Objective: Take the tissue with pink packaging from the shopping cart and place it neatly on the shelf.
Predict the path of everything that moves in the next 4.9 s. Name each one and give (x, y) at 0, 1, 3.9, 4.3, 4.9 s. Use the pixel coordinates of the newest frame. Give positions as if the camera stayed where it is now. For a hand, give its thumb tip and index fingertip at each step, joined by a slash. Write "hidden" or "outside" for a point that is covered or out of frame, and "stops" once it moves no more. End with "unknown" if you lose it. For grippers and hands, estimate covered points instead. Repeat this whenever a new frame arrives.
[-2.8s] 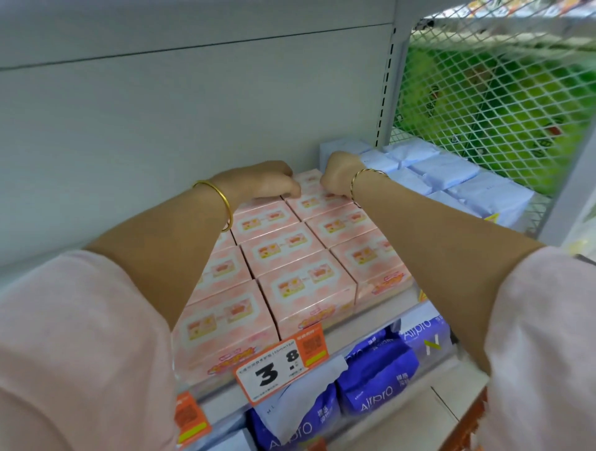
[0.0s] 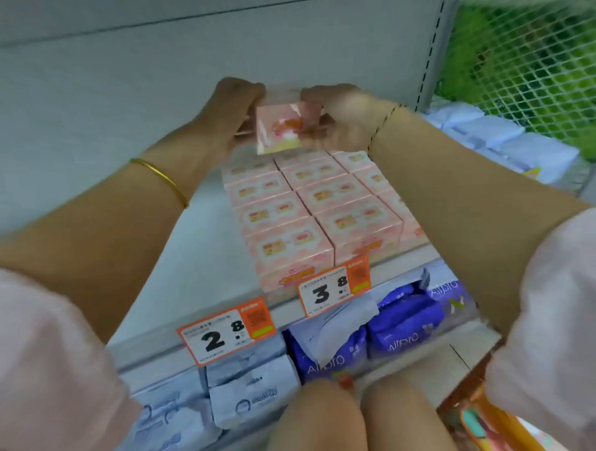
pink tissue pack: (284, 122) (249, 148) (245, 155) stops
left hand: (266, 95)/(261, 101) (231, 148)/(227, 154) unknown
right hand: (296, 105)/(304, 111) (274, 144)/(267, 150) (329, 131)/(334, 117) (338, 141)/(334, 135) (335, 154)/(332, 142)

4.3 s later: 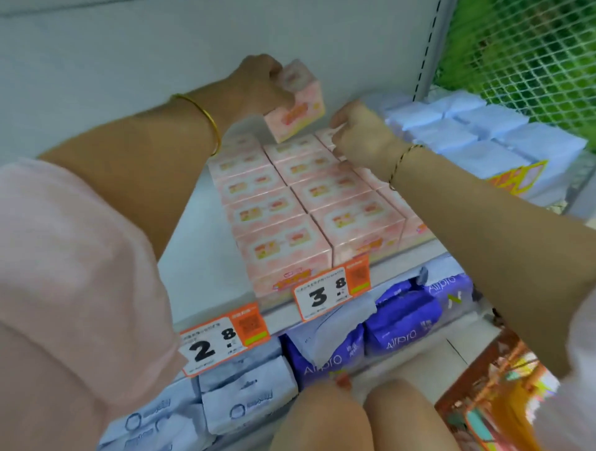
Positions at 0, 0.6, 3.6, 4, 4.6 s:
pink tissue pack: (287, 125) (290, 125) (297, 147) (297, 147) hidden
right hand: (336, 132)/(331, 126) (332, 147)/(329, 134) unknown

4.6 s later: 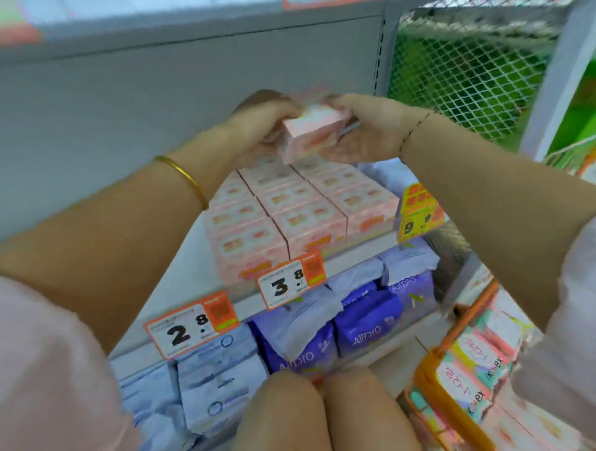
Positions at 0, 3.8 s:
pink tissue pack: (508, 430) (309, 233)
left hand: (304, 112)/(295, 118) (311, 218)/(308, 239)
right hand: (325, 103)/(327, 125) (296, 180)/(308, 212)

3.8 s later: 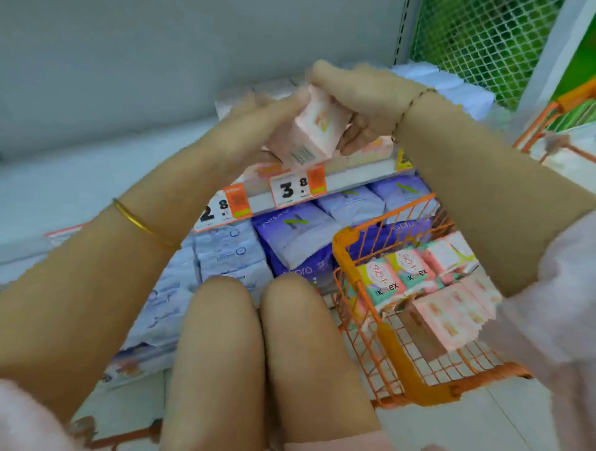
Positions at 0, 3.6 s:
pink tissue pack: (310, 127) (256, 141)
pink tissue pack: (441, 323) (297, 57)
left hand: (309, 99)/(306, 120) (312, 89)/(288, 21)
right hand: (302, 76)/(310, 108) (310, 19)/(310, 39)

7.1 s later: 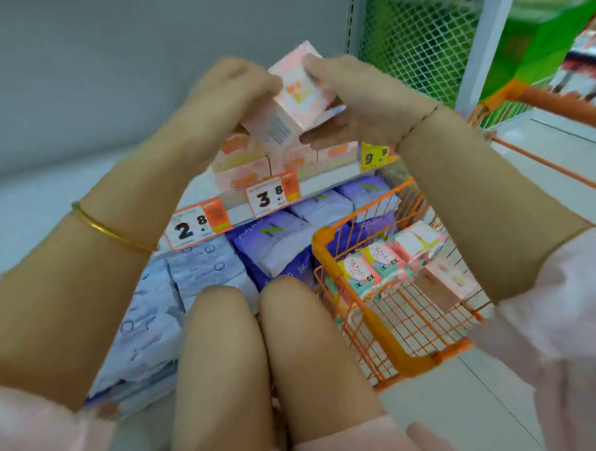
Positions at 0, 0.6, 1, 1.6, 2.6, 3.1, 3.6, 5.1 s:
pink tissue pack: (292, 96) (190, 40) (193, 72) (194, 93) hidden hidden hidden (200, 95)
pink tissue pack: (447, 283) hidden hidden hidden hidden hidden (441, 257) (164, 19)
left hand: (278, 84)/(270, 83) (162, 48)/(169, 48) (162, 72)/(174, 79) (165, 85)/(179, 95) (397, 228)/(407, 212) (394, 225)/(401, 203) (400, 195)/(404, 182) (191, 16)/(174, 33)
right hand: (295, 63)/(290, 90) (205, 18)/(228, 34) (207, 58)/(227, 70) (215, 69)/(227, 77) unknown

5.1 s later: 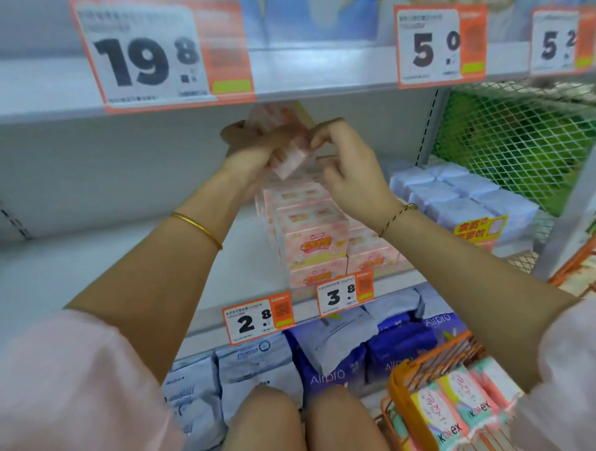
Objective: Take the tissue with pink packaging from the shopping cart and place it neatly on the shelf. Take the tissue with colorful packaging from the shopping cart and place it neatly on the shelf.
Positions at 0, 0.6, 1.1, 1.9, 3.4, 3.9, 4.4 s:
pink tissue pack: (282, 138) (272, 143) (283, 169) (287, 196) hidden hidden hidden
colorful Kotex pack: (440, 416) (440, 416) (440, 416) (440, 416) (265, 265) (250, 259) (261, 270)
left hand: (303, 129)/(277, 134) (272, 139)/(257, 117) (283, 169)/(287, 155) (451, 386)/(456, 355) (259, 286)/(245, 257) (237, 281)/(232, 245) (246, 285)/(233, 244)
right hand: (336, 163)/(317, 143) (305, 185)/(305, 175) (299, 191)/(302, 187) (482, 310)/(469, 306) (278, 338)/(305, 284) (281, 341)/(280, 331) (282, 332)/(279, 321)

